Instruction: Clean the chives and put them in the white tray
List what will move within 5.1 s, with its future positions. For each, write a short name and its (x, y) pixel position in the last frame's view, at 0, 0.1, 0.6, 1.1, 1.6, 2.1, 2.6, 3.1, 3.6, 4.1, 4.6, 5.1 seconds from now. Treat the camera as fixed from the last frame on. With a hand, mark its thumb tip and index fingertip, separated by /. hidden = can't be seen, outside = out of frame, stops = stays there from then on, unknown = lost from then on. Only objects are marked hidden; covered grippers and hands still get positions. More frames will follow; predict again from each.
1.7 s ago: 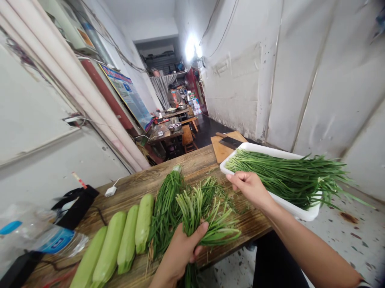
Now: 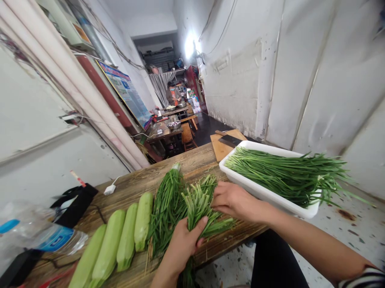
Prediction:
bunch of green chives: (200, 218) (199, 219) (200, 219) (200, 217) (201, 215) (199, 216) (201, 218) (201, 221) (199, 217) (200, 221) (201, 222) (197, 225)
left hand: (210, 216)/(203, 228) (208, 217)/(203, 229) (208, 219)/(204, 230) (208, 217)/(205, 227) (209, 215)/(204, 224) (206, 214)/(202, 224) (208, 219)/(203, 228) (208, 222)/(204, 231) (205, 218)/(200, 224) (209, 220)/(203, 232) (208, 221)/(204, 230) (204, 225)/(199, 236)
right hand: (210, 210)/(213, 215) (209, 209)/(213, 213) (207, 197)/(218, 195) (209, 206)/(208, 203) (208, 184)/(215, 189) (203, 204)/(213, 205) (213, 195)/(216, 199) (211, 192)/(218, 200) (204, 201)/(212, 206) (211, 211)/(212, 211) (211, 210)/(215, 206) (220, 179)/(234, 191)

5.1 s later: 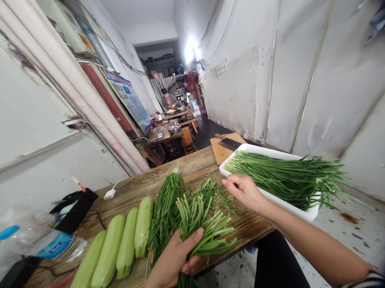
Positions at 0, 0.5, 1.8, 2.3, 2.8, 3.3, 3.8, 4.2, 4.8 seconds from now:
bunch of green chives: (199, 229) (199, 233) (196, 231) (195, 228) (198, 228) (199, 227) (198, 226) (200, 226) (197, 221)
left hand: (205, 228)/(200, 240) (205, 233)/(201, 248) (202, 232)/(199, 237) (199, 227)/(197, 238) (205, 228)/(201, 235) (204, 226)/(201, 234) (203, 226)/(202, 238) (204, 225)/(201, 239) (202, 217)/(200, 230)
right hand: (221, 182)/(235, 195) (205, 218)/(209, 215) (206, 205)/(213, 209) (200, 217)/(205, 213) (213, 215)/(216, 213) (218, 181)/(222, 192) (207, 206)/(211, 207) (214, 177)/(217, 189) (207, 211)/(210, 209)

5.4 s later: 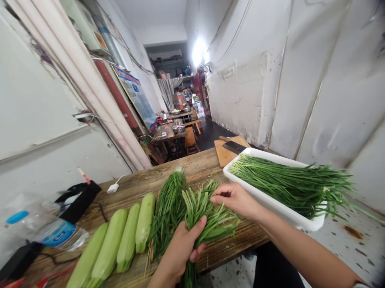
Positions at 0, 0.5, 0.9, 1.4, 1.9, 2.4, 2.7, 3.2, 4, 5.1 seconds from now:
bunch of green chives: (202, 218) (204, 224) (204, 225) (202, 225) (202, 224) (204, 225) (203, 225) (204, 227) (207, 226) (204, 224)
left hand: (209, 216)/(205, 228) (211, 221)/(208, 232) (208, 222)/(205, 234) (209, 222)/(207, 233) (208, 221)/(207, 233) (208, 223)/(205, 235) (210, 224)/(207, 234) (208, 225)/(204, 239) (210, 222)/(207, 236) (210, 220)/(208, 232)
right hand: (209, 199)/(214, 204) (212, 206)/(219, 211) (218, 174)/(228, 183) (213, 217)/(208, 216) (208, 214)/(208, 215) (213, 201)/(214, 198) (210, 222)/(211, 223) (217, 191)/(230, 200) (217, 202)/(227, 205) (210, 208)/(206, 202)

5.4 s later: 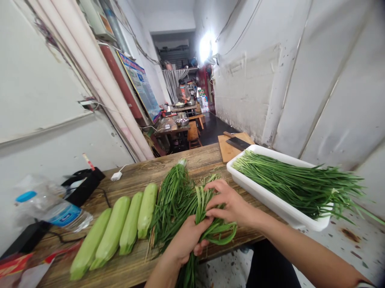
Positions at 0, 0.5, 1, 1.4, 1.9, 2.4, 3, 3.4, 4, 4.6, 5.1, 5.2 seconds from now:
bunch of green chives: (206, 221) (207, 216) (206, 216) (208, 218) (209, 221) (210, 224) (212, 227) stops
left hand: (216, 214)/(212, 222) (212, 213)/(207, 224) (214, 210)/(210, 221) (215, 214)/(210, 223) (218, 218)/(212, 228) (218, 221)/(212, 230) (220, 225)/(215, 234) (217, 225)/(211, 235) (220, 223)/(214, 232) (218, 217)/(214, 229) (221, 219)/(217, 232) (221, 220)/(216, 233)
right hand: (206, 214)/(207, 214) (218, 186)/(222, 186) (209, 206)/(214, 209) (212, 206)/(215, 212) (214, 215)/(216, 215) (219, 215)/(220, 216) (224, 213)/(225, 219) (234, 191)/(232, 197) (217, 213)/(217, 215) (222, 216)/(221, 216) (219, 214)/(219, 220) (218, 211)/(221, 217)

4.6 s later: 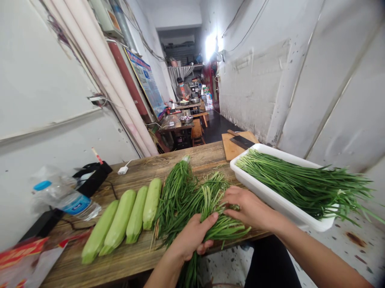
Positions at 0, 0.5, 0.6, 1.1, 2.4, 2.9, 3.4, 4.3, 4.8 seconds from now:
left hand: (220, 213)/(216, 224) (223, 215)/(219, 227) (223, 215)/(218, 228) (222, 214)/(217, 227) (216, 213)/(211, 226) (218, 212)/(212, 225) (219, 213)/(214, 225) (223, 220)/(217, 232) (222, 216)/(215, 228)
right hand: (224, 212)/(223, 212) (221, 210)/(221, 216) (220, 207)/(223, 213) (224, 206)/(223, 206) (224, 178)/(226, 176) (213, 206)/(214, 209) (233, 175)/(235, 186) (220, 206)/(223, 207) (213, 209)/(219, 209)

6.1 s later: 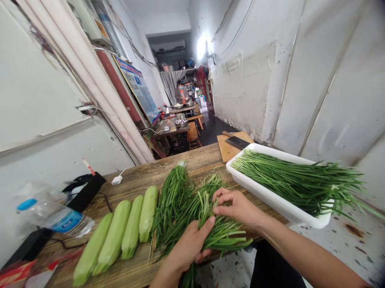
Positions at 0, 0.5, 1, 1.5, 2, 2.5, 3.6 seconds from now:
left hand: (216, 216)/(216, 235) (216, 219)/(213, 238) (214, 219)/(210, 237) (213, 222)/(211, 240) (216, 219)/(214, 240) (216, 214)/(214, 234) (215, 208)/(220, 223)
right hand: (213, 211)/(219, 213) (213, 208)/(221, 212) (213, 213)/(210, 212) (214, 211)/(214, 207) (224, 186)/(228, 198) (214, 198)/(218, 203) (215, 204)/(219, 207)

